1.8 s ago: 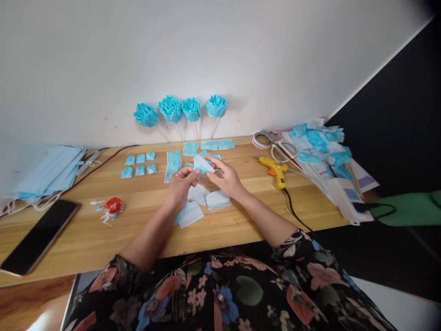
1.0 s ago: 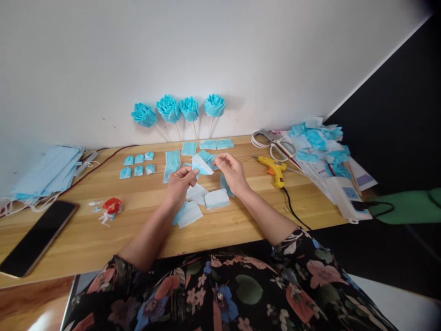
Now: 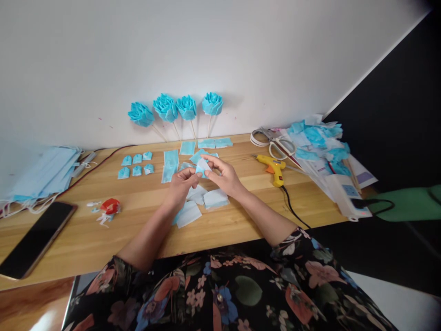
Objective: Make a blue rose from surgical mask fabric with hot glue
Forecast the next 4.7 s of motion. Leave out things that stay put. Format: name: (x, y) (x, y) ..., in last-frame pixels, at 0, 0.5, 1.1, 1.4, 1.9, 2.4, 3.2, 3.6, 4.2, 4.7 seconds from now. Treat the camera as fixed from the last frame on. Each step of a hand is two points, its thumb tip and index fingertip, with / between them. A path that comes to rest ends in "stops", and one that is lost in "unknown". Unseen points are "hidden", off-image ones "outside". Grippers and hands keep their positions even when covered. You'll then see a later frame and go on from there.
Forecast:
left hand: (202, 173)/(197, 182) (198, 170)/(193, 178) (196, 169)/(190, 178) (195, 168)/(189, 178) (194, 168)/(190, 176) (196, 168)/(191, 177) (201, 171)/(199, 168) (198, 168)/(196, 180) (199, 170)/(197, 177) (202, 172)/(198, 180)
right hand: (205, 172)/(199, 157) (215, 155)/(215, 155) (223, 154)/(223, 166) (221, 152)/(219, 167) (211, 161)/(209, 156) (218, 155)/(214, 167) (208, 170)/(204, 150) (207, 171)/(202, 151) (205, 173)/(199, 155) (204, 174)/(199, 155)

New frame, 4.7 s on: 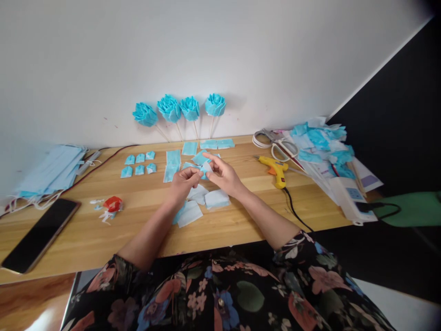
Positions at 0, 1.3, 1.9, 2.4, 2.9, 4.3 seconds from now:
left hand: (204, 172)/(200, 179) (203, 170)/(200, 169) (191, 164)/(191, 166) (204, 172)/(202, 174) (198, 170)/(194, 176) (199, 169)/(195, 174)
right hand: (206, 174)/(201, 155) (207, 174)/(201, 150) (208, 170)/(206, 146) (207, 169)/(208, 145) (219, 154)/(217, 156) (223, 153)/(214, 152)

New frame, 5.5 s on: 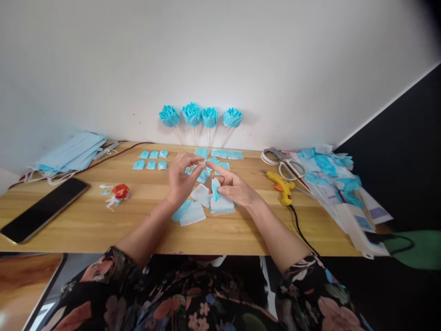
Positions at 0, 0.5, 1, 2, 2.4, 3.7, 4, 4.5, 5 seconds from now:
folded blue and white mask fabric piece: (216, 188) (215, 190) (216, 185) (215, 184) (215, 184) (214, 183) (214, 183) (213, 172) (220, 170)
left hand: (205, 163)/(204, 162) (201, 161)/(200, 166) (101, 153)/(105, 161) (98, 178)/(97, 182) (104, 175)/(97, 179) unknown
right hand: (218, 191)/(206, 164) (218, 192)/(205, 168) (217, 189)/(207, 169) (215, 186)/(207, 169) (215, 185)/(207, 169) (214, 185)/(206, 170) (215, 186)/(207, 170) (215, 176)/(210, 156) (238, 161)/(232, 148)

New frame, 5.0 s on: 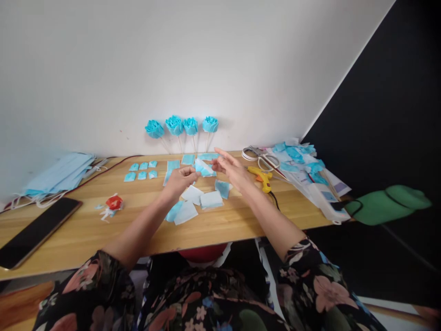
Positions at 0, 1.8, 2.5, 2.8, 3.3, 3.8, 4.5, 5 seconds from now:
folded blue and white mask fabric piece: (203, 168) (190, 164) (191, 164) (191, 164) (193, 164) (196, 167) (198, 170) (201, 176)
left hand: (202, 174)/(194, 180) (186, 168)/(187, 172) (188, 168)/(188, 171) (189, 167)/(188, 171) (192, 169)/(191, 174) (195, 172)/(193, 176) (195, 173)/(192, 178) (198, 177)/(195, 182)

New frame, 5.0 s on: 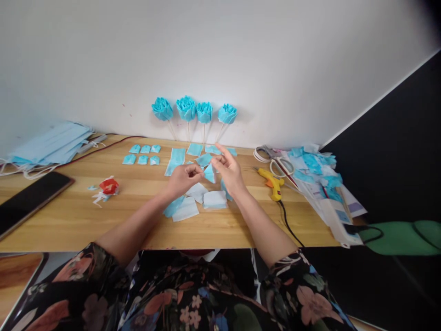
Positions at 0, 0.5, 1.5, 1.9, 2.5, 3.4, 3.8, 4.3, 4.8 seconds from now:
folded blue and white mask fabric piece: (209, 173) (201, 158) (206, 162) (203, 158) (203, 158) (208, 163) stops
left hand: (205, 174)/(201, 179) (197, 163)/(193, 168) (207, 169)/(199, 172) (199, 163)/(195, 168) (199, 163)/(194, 167) (205, 171)/(200, 175) (206, 170)/(200, 173) (203, 168)/(199, 171) (202, 168)/(199, 172)
right hand: (212, 158)/(215, 142) (223, 151)/(218, 145) (206, 166)/(208, 147) (217, 155)/(215, 143) (213, 158)/(213, 145) (206, 168)/(207, 148) (208, 166)/(209, 146) (208, 165)/(210, 144) (216, 157)/(215, 141)

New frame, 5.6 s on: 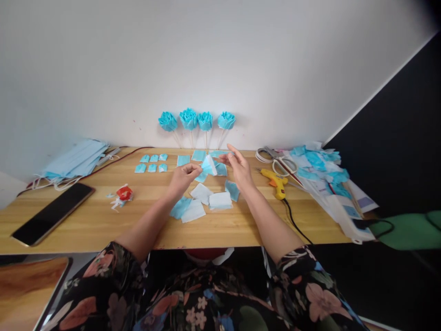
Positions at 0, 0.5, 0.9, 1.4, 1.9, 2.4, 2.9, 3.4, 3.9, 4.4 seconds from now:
right hand: (229, 152)/(225, 144) (225, 156)/(223, 151) (221, 159)/(223, 143) (210, 169)/(213, 150) (217, 164)/(214, 150) (212, 170)/(211, 151) (215, 168)/(214, 151) (209, 173)/(207, 156) (210, 168)/(208, 154) (212, 170)/(210, 154)

